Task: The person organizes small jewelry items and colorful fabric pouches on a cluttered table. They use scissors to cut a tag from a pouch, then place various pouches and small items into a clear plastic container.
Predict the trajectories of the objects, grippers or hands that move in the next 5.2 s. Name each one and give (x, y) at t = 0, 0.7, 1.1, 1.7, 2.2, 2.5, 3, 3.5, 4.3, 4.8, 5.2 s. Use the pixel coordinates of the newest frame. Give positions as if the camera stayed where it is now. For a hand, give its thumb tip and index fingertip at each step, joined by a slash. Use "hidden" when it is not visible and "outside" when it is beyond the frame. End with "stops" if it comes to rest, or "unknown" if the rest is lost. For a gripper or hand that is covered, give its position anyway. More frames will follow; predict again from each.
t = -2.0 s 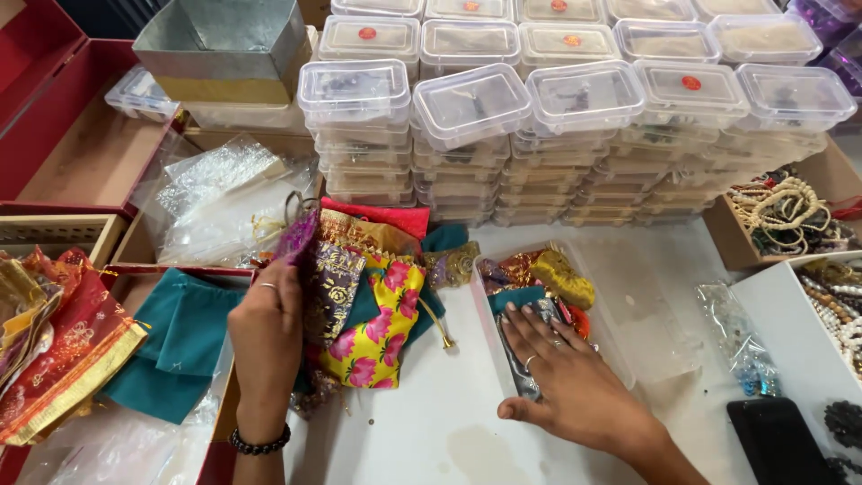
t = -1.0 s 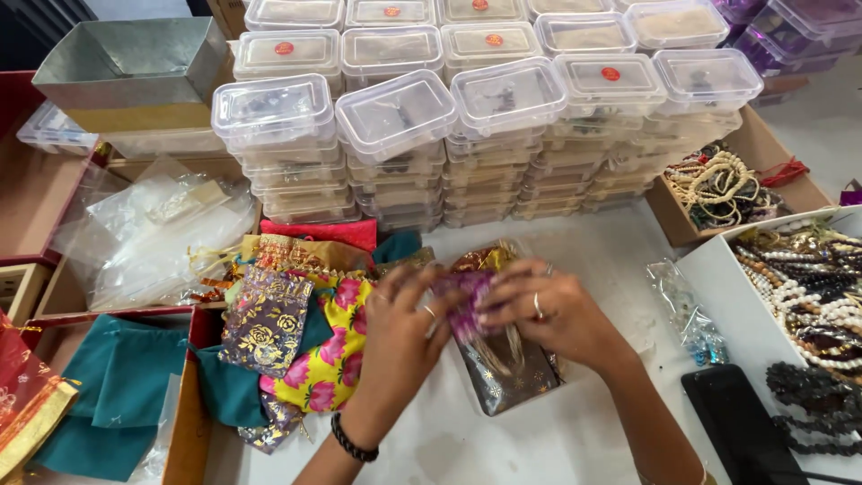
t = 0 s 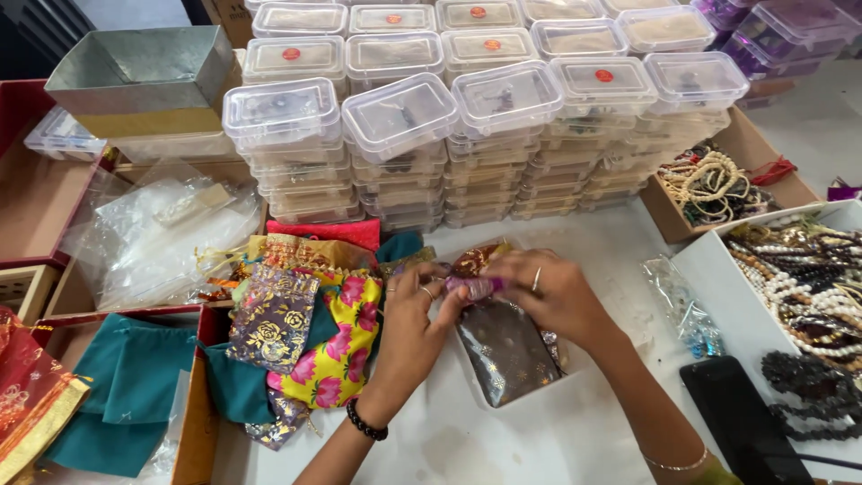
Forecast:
magenta brocade pouch: (474, 287) (475, 261) (468, 271) stops
purple pouch with gold roses: (273, 318) (273, 318) (273, 318) (283, 292) (423, 313) (471, 309) (575, 331) (594, 317) (566, 343) stops
teal drawstring pouch: (323, 322) (323, 322) (323, 322) (323, 322) (323, 322) (323, 322) (323, 322) (323, 322) (321, 303) (387, 320) (439, 319)
left hand: (461, 296)/(453, 285) (470, 290)/(463, 268) (480, 320)/(463, 277) (299, 305)/(246, 278) (386, 294)/(403, 269) (469, 316)/(459, 270) (547, 295)/(536, 287) (553, 323)/(523, 273) (343, 292)/(294, 285) (350, 323)/(351, 293) (400, 302)/(407, 293)
right hand: (497, 301)/(487, 267) (473, 253)/(485, 244) (469, 307)/(475, 261) (471, 295)/(467, 252) (464, 281)/(451, 272) (463, 289)/(457, 277) (591, 261)/(597, 256) (560, 284)/(551, 279) (544, 272)/(549, 244) (456, 323)/(449, 260) (471, 305)/(471, 289)

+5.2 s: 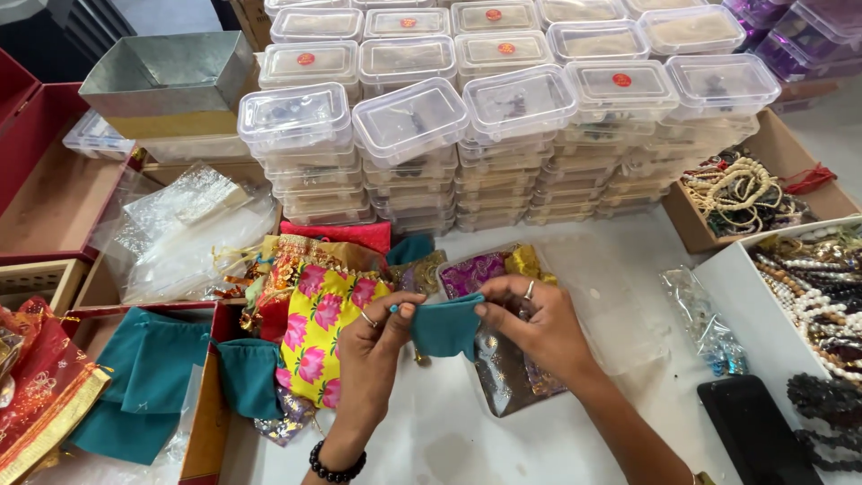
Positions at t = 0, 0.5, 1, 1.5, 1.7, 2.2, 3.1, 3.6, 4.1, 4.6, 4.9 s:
teal drawstring pouch: (446, 327) (432, 359) (523, 368) (524, 360) (515, 347) (505, 342) (524, 351) stops
yellow pouch with pink flowers: (323, 330) (323, 330) (323, 330) (323, 330) (323, 330) (323, 330) (363, 357) (382, 344) (448, 226) (483, 285) (495, 275)
left hand: (410, 308)/(418, 299) (384, 336)/(401, 323) (477, 336)/(467, 325) (497, 385)/(502, 342) (510, 417)/(505, 349) (600, 466)/(601, 457) (335, 302)/(334, 290) (327, 312)/(320, 296) (335, 226)/(307, 260) (419, 350)/(437, 349) (496, 282)/(507, 267)
right hand: (482, 313)/(482, 297) (443, 351)/(438, 338) (500, 331)/(489, 312) (497, 319)/(493, 304) (498, 305)/(497, 293) (494, 304)/(496, 292) (472, 332)/(469, 284) (464, 310)/(462, 300) (623, 179)/(616, 167) (554, 274)/(546, 249) (513, 271)/(491, 263)

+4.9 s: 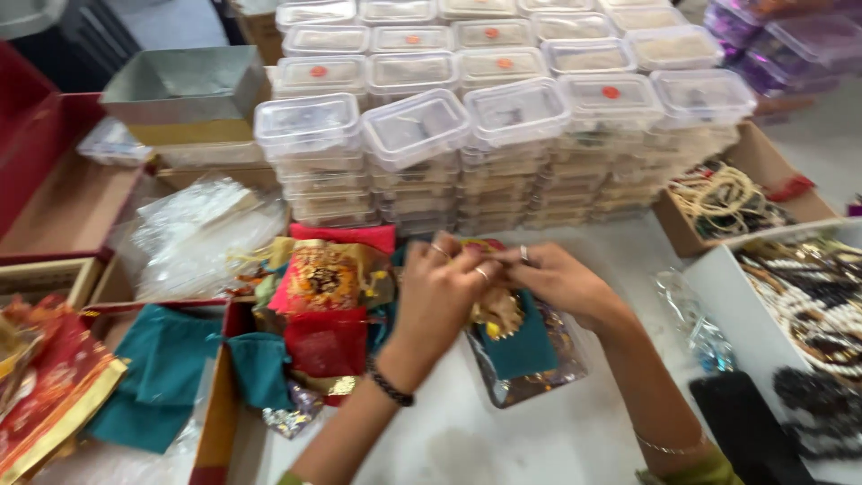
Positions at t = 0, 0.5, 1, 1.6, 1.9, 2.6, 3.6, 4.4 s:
yellow pouch with pink flowers: (485, 276) (457, 281) (461, 279) (462, 267) (500, 266) (511, 292) (494, 289) (494, 289)
clear plastic container lid: (613, 308) (613, 308) (613, 308) (613, 308) (613, 308) (613, 308) (516, 312) (514, 315)
left hand: (486, 283)/(496, 269) (458, 335)/(473, 307) (462, 333)/(472, 308) (474, 299)/(479, 263) (482, 273)/(484, 245) (510, 307)/(509, 262) (399, 284)/(396, 261) (442, 284)/(434, 269)
right hand: (503, 273)/(481, 267) (494, 307)/(487, 294) (500, 329)/(495, 314) (494, 263)/(497, 257) (507, 276)/(502, 239) (517, 258)/(513, 241) (461, 355)/(472, 306) (456, 374)/(464, 326)

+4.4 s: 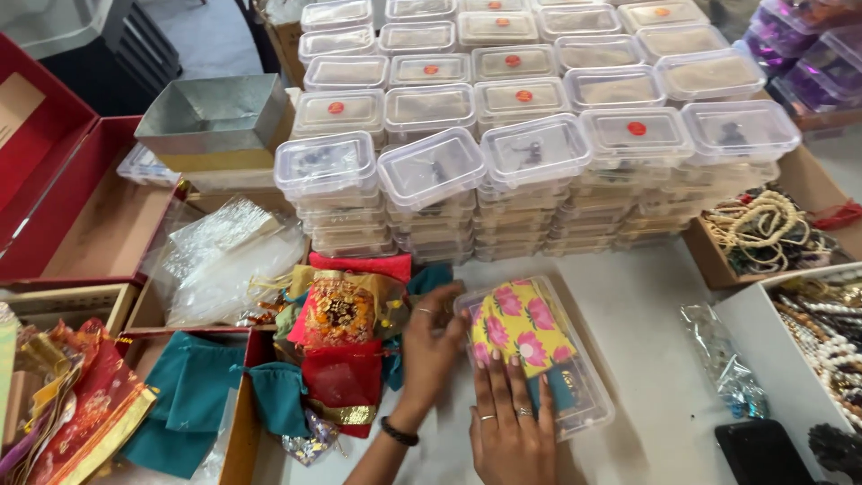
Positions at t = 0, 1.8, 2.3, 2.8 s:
clear plastic container lid: (535, 356) (534, 342) stops
small clear box with blue-white contents: (148, 167) hidden hidden (157, 208)
right hand: (472, 412)/(482, 365) (528, 407)/(508, 374) (520, 397)/(510, 371) (515, 396)/(507, 371)

